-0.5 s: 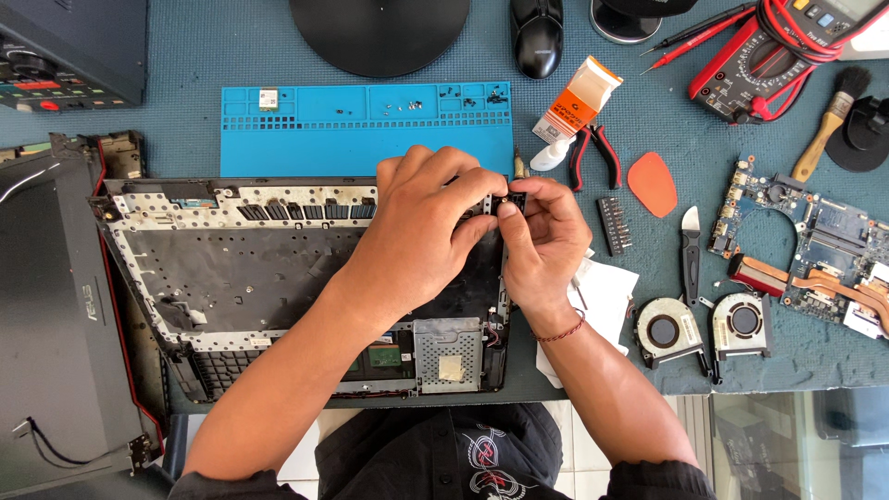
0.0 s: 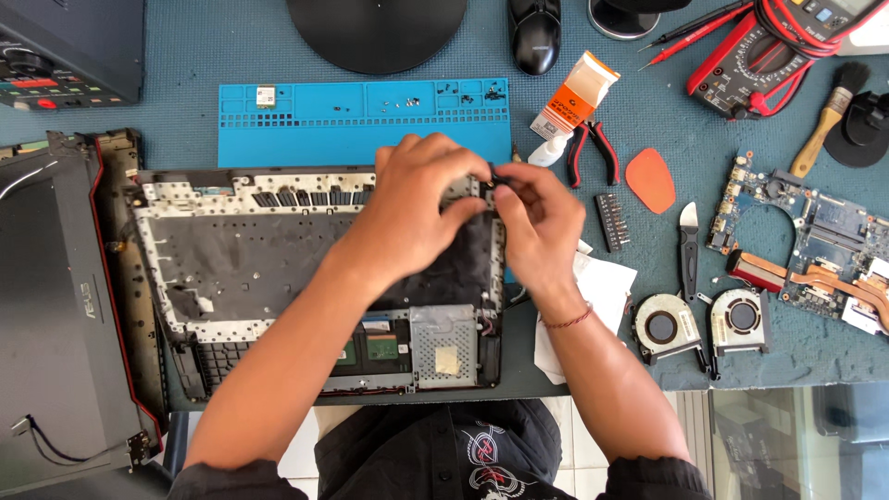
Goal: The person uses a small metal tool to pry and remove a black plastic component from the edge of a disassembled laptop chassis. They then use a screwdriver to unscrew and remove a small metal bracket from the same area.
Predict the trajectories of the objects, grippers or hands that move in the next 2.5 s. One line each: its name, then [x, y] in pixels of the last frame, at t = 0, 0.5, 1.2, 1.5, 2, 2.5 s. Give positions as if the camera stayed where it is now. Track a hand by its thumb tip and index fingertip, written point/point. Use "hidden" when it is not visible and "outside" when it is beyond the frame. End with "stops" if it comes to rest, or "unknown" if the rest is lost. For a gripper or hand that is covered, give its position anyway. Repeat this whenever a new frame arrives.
metal tweezers: hidden [532, 238] [525, 221] [545, 225] [548, 206] [618, 156]
red and black screwdriver: [516, 199] [516, 199] [516, 199] [516, 199] [510, 217] [533, 236]
left hand: [480, 210]/[485, 184] [457, 202]/[461, 184] [457, 208]/[460, 192] [458, 213]/[458, 195] [510, 202]/[502, 209] [534, 217]/[518, 218]
right hand: [503, 186]/[499, 168] [530, 188]/[533, 184] [523, 226]/[537, 226] [559, 237]/[549, 236] [551, 207]/[544, 214] [608, 154]/[589, 145]

